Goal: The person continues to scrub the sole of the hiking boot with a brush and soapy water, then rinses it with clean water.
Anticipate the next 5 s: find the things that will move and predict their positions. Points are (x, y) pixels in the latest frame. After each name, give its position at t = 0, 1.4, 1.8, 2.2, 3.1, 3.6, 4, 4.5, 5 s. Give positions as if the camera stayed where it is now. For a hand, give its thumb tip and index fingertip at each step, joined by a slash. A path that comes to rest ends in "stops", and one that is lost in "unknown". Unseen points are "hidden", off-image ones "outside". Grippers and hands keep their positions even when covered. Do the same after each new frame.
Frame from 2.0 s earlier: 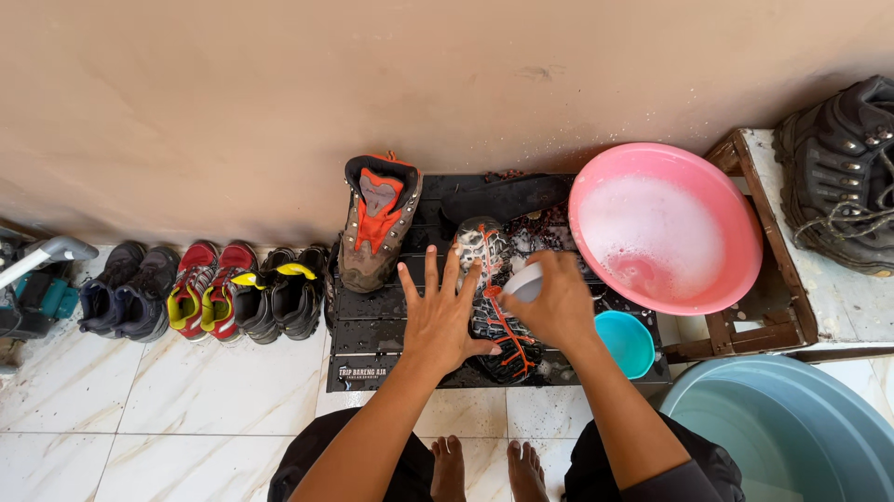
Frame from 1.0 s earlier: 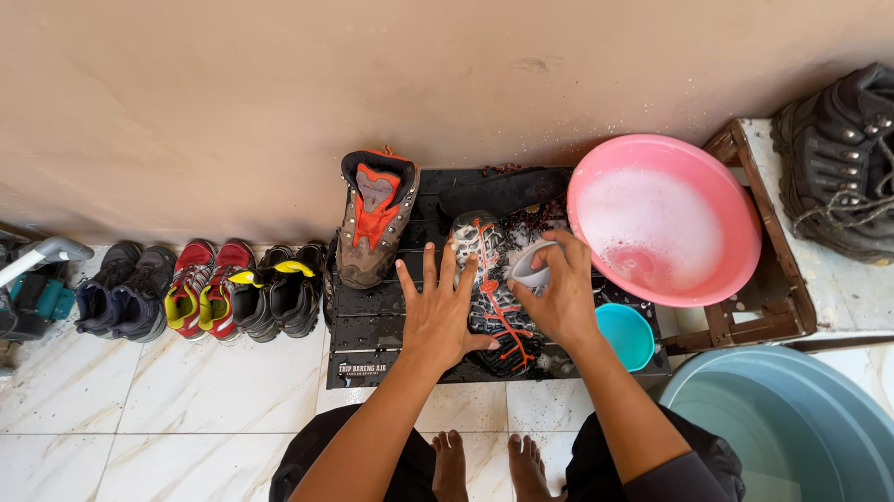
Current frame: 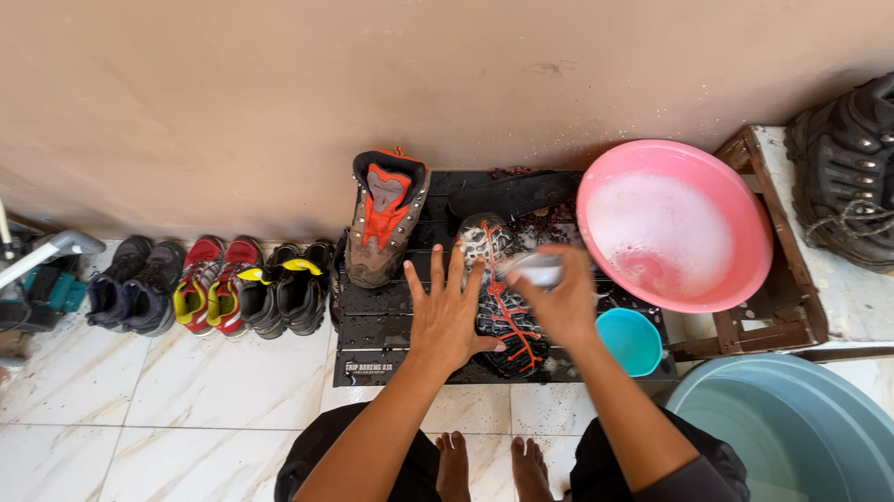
hiking boot with soapy black and orange sole: (497, 296) (498, 299) (498, 300) (501, 298) (500, 294) (500, 296) (492, 299) (474, 308) (472, 303)
white scrub brush: (535, 272) (513, 291) (511, 281) (512, 278) (529, 260) (542, 263) (541, 278) (515, 317) (537, 272)
left hand: (498, 350)/(480, 263) (507, 340)/(487, 261) (498, 340)/(486, 261) (498, 341)/(485, 259) (501, 338)/(485, 254) (498, 341)/(483, 257) (489, 344)/(470, 252) (492, 346)/(468, 255) (475, 330)/(480, 276)
right hand: (512, 281)/(539, 255) (494, 307)/(518, 267) (497, 284)/(525, 259) (492, 288)/(516, 263) (508, 267)/(540, 247) (523, 269)/(552, 253) (544, 262)/(552, 260) (502, 320)/(529, 287) (514, 298)/(536, 242)

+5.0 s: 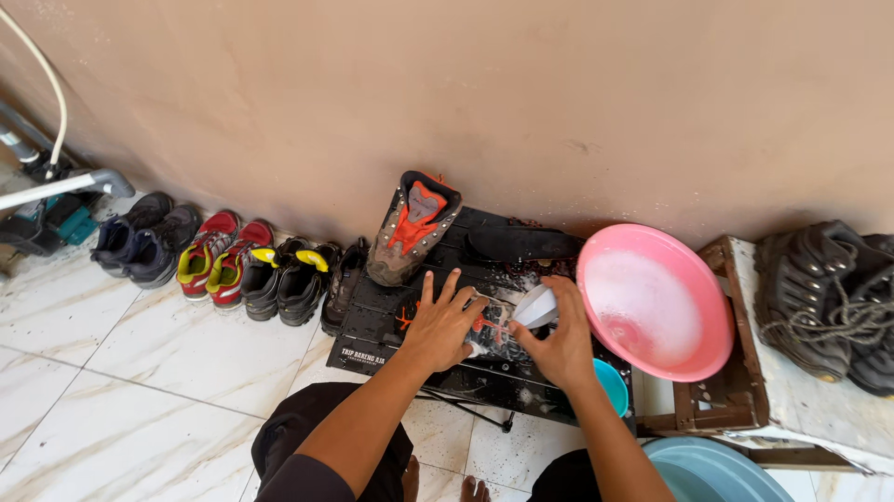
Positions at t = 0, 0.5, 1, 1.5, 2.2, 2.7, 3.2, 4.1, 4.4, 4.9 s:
white scrub brush: (536, 307) (528, 320) (520, 329) (535, 317) (522, 323) (514, 308) (499, 311) (531, 285) (522, 300) (516, 298)
right hand: (511, 325)/(542, 281) (500, 343)/(534, 302) (503, 352)/(515, 309) (516, 345)/(535, 290) (501, 352)/(528, 292) (504, 337)/(519, 275) (490, 339)/(492, 279) (512, 305)/(537, 255) (506, 321)/(529, 265) (504, 322)/(519, 266)

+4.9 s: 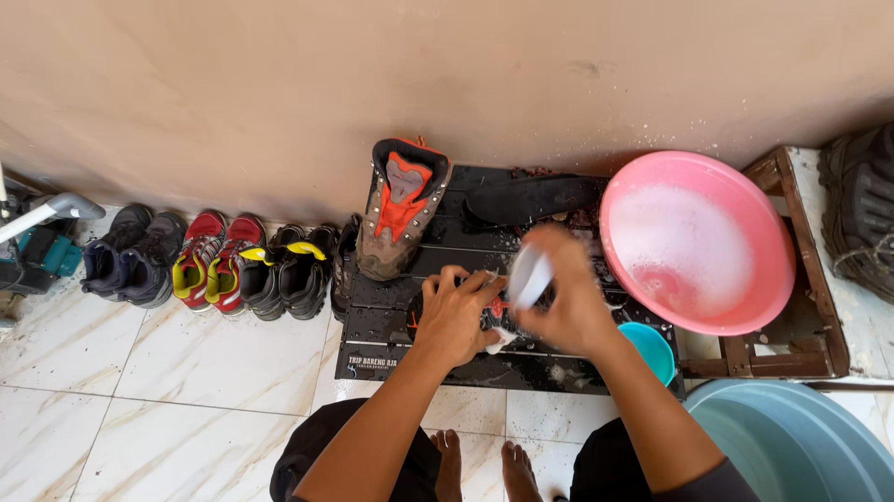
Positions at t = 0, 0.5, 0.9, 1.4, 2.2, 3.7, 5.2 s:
hiking boot with soapy black and orange sole: (489, 308) (490, 309) (490, 310) (490, 311) (489, 304) (466, 282) (454, 282)
white scrub brush: (529, 276) (523, 289) (562, 246) (534, 265) (590, 263) (550, 296) (547, 273)
left hand: (494, 337)/(500, 286) (495, 336)/(502, 284) (495, 337)/(502, 284) (498, 335)/(499, 284) (475, 349)/(490, 272) (465, 330)/(493, 285) (494, 357)/(482, 272)
right hand: (520, 304)/(528, 238) (513, 315)/(512, 250) (544, 268)/(565, 212) (520, 293)/(527, 233) (571, 274)/(613, 236) (526, 321)/(546, 262) (524, 293)/(555, 243)

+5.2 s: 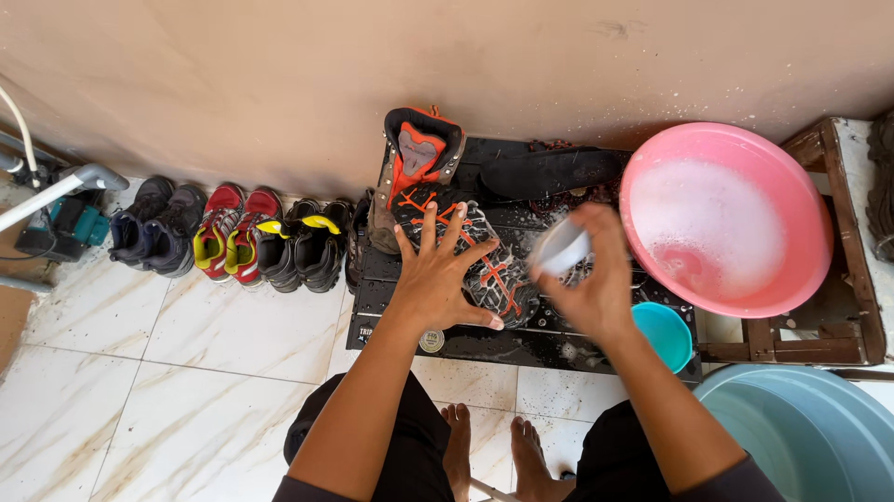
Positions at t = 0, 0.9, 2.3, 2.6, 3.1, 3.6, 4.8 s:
white scrub brush: (562, 247) (535, 261) (521, 265) (523, 257) (514, 268) (545, 269) (513, 277)
right hand: (536, 268)/(571, 215) (518, 281)/(534, 229) (501, 293)/(519, 231) (507, 279)/(522, 226) (500, 294)/(513, 237) (565, 242)/(555, 240) (487, 294)/(499, 282)

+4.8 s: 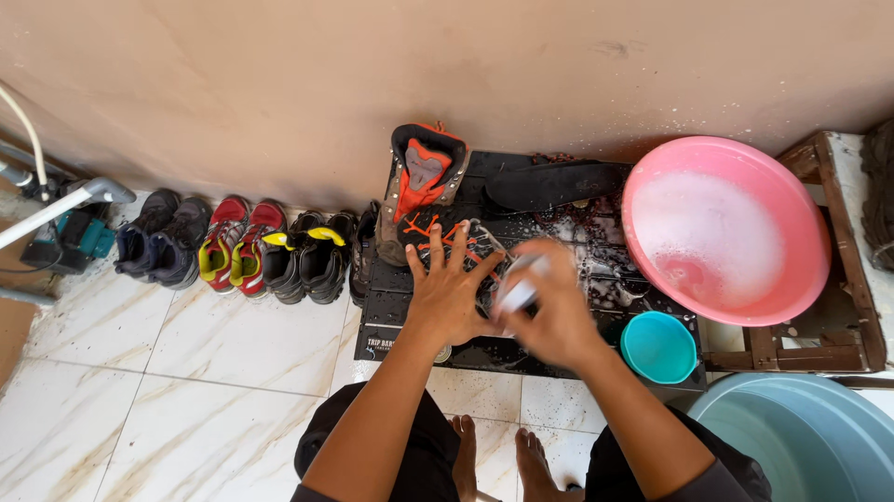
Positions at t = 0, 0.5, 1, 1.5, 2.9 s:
white scrub brush: (518, 289) (521, 283) (533, 280) (550, 292) (575, 268)
right hand: (492, 305)/(504, 293) (509, 295)/(516, 262) (513, 301)/(517, 282) (524, 302)/(538, 283) (554, 278)/(569, 278)

